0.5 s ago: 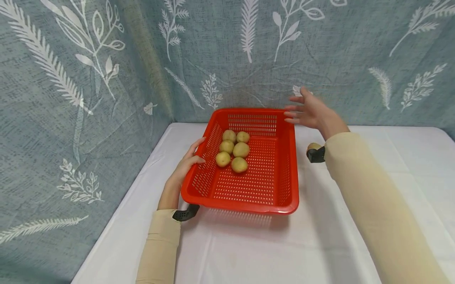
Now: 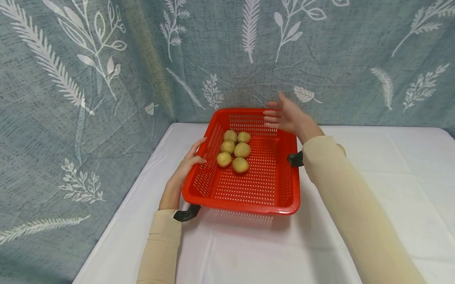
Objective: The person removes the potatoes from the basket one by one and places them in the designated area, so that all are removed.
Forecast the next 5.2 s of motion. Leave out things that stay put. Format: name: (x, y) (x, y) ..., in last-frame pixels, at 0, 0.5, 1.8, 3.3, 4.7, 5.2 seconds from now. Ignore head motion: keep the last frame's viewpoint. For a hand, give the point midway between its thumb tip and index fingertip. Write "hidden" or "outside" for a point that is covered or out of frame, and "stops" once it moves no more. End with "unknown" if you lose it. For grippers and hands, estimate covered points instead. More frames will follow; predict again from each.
right hand: (263, 100) (249, 106) (242, 114) (235, 141) (230, 148) (229, 149)

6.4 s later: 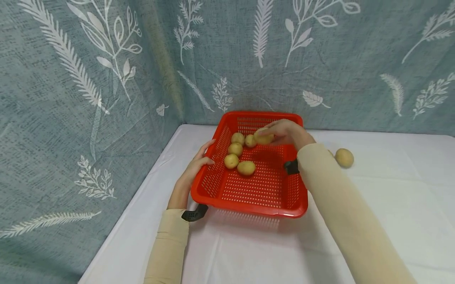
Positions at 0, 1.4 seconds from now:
yellow potato: (264, 137) (311, 116)
right hand: (250, 132) (297, 112)

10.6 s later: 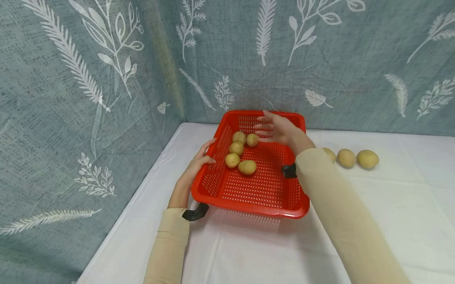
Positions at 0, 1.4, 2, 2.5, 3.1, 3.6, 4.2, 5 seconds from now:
oval yellow potato: (247, 167) (247, 167) (247, 167) (247, 167) (248, 167) (248, 167) (249, 161) (255, 139)
right hand: (251, 116) (237, 137) (233, 155) (232, 166) (231, 167) (232, 165) (234, 160) (241, 135)

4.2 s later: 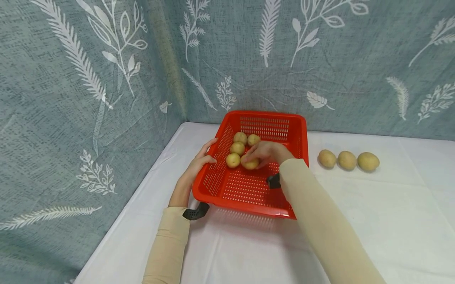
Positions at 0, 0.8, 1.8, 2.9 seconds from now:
oval yellow potato: (250, 162) (257, 140) (285, 123) (345, 123)
right hand: (235, 160) (242, 135) (269, 119) (325, 118)

